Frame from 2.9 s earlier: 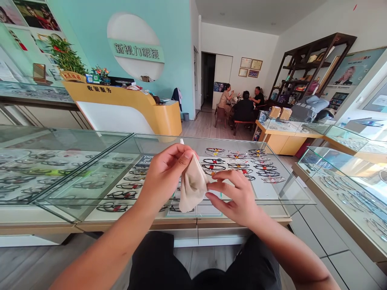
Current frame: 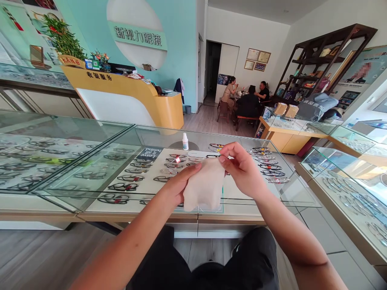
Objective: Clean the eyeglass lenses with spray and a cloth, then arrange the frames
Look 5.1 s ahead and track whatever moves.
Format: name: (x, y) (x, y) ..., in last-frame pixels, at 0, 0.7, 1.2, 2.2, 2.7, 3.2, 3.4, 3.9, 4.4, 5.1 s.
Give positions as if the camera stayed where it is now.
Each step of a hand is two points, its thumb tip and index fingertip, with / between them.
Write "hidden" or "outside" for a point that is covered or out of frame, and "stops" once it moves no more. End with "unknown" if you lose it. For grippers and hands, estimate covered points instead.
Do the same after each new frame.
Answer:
cream cleaning cloth: (204, 185) (186, 218) (150, 210) (195, 149) (206, 145) (216, 142) (215, 142) (214, 144) (211, 148) (212, 148)
clear pinkish eyeglasses: (181, 162) (181, 162) (174, 166) (210, 141) (219, 139) (216, 143) stops
left hand: (201, 163)/(209, 166) (180, 211)/(185, 197) (134, 207)/(143, 192) (189, 137)/(193, 138) unknown
right hand: (219, 158)/(222, 156) (188, 185)/(189, 185) (181, 175)/(180, 178) (211, 145)/(210, 149) (217, 142)/(214, 145) (214, 145)/(214, 150) (214, 146)/(214, 151) (215, 148)/(215, 153) (217, 149)/(217, 154) (218, 147)/(218, 152)

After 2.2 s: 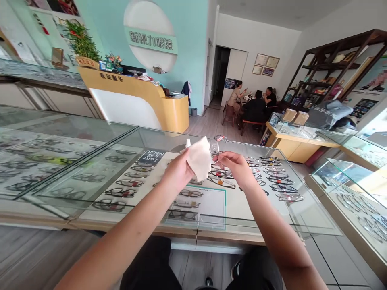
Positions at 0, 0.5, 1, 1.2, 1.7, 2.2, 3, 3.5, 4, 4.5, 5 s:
cream cleaning cloth: (200, 158) (211, 154) (222, 151) (222, 152) (220, 153) (217, 158) (218, 158) (217, 158) (217, 158) (220, 160) (224, 163)
clear pinkish eyeglasses: (216, 151) (227, 148) (222, 152) (222, 153) (222, 154) (221, 156) (223, 155) (222, 153) (228, 150) stops
right hand: (217, 156)/(216, 160) (224, 152)/(221, 154) (220, 155)/(220, 160) (221, 156)/(219, 161) (222, 159)/(221, 164) (223, 159)/(223, 165) (225, 157)/(225, 163) (222, 159)/(222, 165) (229, 152)/(227, 157) (235, 150)/(230, 152) (232, 150)/(228, 152)

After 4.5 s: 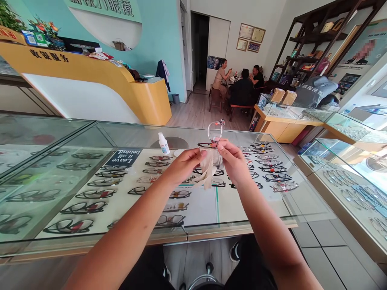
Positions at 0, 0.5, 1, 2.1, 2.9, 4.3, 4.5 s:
cream cleaning cloth: (202, 159) (207, 163) (205, 163) (203, 166) (205, 167) (203, 167) (207, 171)
right hand: (218, 145)/(213, 148) (215, 146)/(210, 148) (213, 147)/(209, 149) (215, 147)/(211, 150) (215, 145)/(211, 149) (212, 149)/(210, 154) (215, 147)/(215, 151)

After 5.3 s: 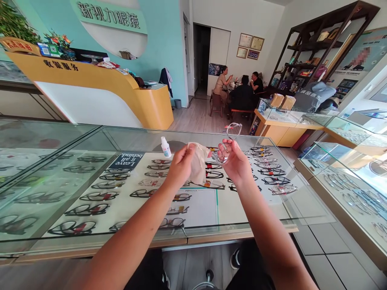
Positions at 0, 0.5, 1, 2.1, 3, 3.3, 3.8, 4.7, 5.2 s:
cream cleaning cloth: (198, 163) (179, 153) hidden (170, 165) stops
clear pinkish eyeglasses: (229, 142) (234, 138) (226, 133) (210, 111) (208, 89) (209, 92) (207, 97) (212, 94) (212, 95)
left hand: (194, 143)/(197, 154) (180, 153)/(179, 158) (184, 158)/(184, 148) (210, 125)/(200, 90) (192, 103)/(171, 67) (196, 105)/(174, 70) (200, 111)/(178, 72) (198, 108)/(181, 79) (199, 107)/(181, 82)
right hand: (232, 141)/(230, 143) (237, 141)/(236, 146) (234, 139)/(234, 146) (229, 110)/(232, 125) (229, 109)/(242, 83) (229, 109)/(238, 88) (219, 111)/(228, 96) (226, 110)/(242, 87) (226, 110)/(239, 90)

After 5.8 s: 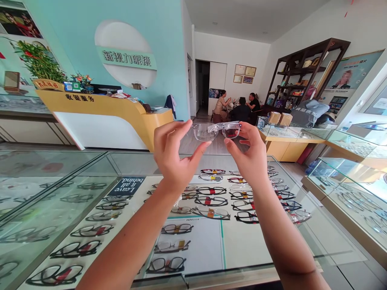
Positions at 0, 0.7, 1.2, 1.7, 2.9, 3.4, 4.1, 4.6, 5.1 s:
clear pinkish eyeglasses: (216, 130) (218, 128) (217, 132) (216, 130) (217, 129) (211, 134) (206, 168) (209, 174) (206, 175)
left hand: (209, 143)/(192, 122) (207, 139)/(191, 120) (210, 142)/(194, 124) (208, 141)/(192, 120) (209, 142)/(191, 121) (206, 144)/(188, 124) (203, 173)/(192, 158) (208, 180)/(200, 165) (208, 181)/(203, 166)
right hand: (227, 141)/(236, 125) (229, 139)/(243, 122) (229, 139)/(238, 126) (227, 140)/(239, 127) (247, 127)/(244, 125) (237, 135)/(233, 130) (224, 170)/(218, 166) (215, 178)/(213, 177) (213, 180)/(211, 182)

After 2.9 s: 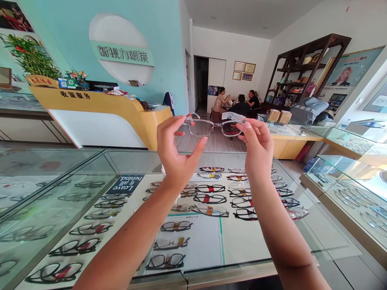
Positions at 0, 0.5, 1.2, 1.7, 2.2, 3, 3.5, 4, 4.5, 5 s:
clear pinkish eyeglasses: (215, 126) (209, 131) (204, 165) (207, 171) (204, 172) (205, 166) (203, 164) (212, 170) (214, 177) (212, 178)
left hand: (207, 140)/(188, 118) (204, 142)/(185, 122) (202, 171)/(190, 156) (207, 178)/(198, 163) (206, 179)/(201, 164) (203, 178)/(198, 168) (208, 174)/(205, 174) (209, 173)/(207, 173) (212, 181)/(210, 182) (210, 175)/(209, 174)
right hand: (246, 124)/(243, 123) (235, 133)/(231, 128) (223, 168)/(216, 164) (214, 176)/(211, 175) (211, 178)/(210, 180) (212, 175)/(212, 177) (208, 181)/(202, 176) (232, 159)/(243, 172) (233, 160)/(243, 171) (229, 161)/(241, 172)

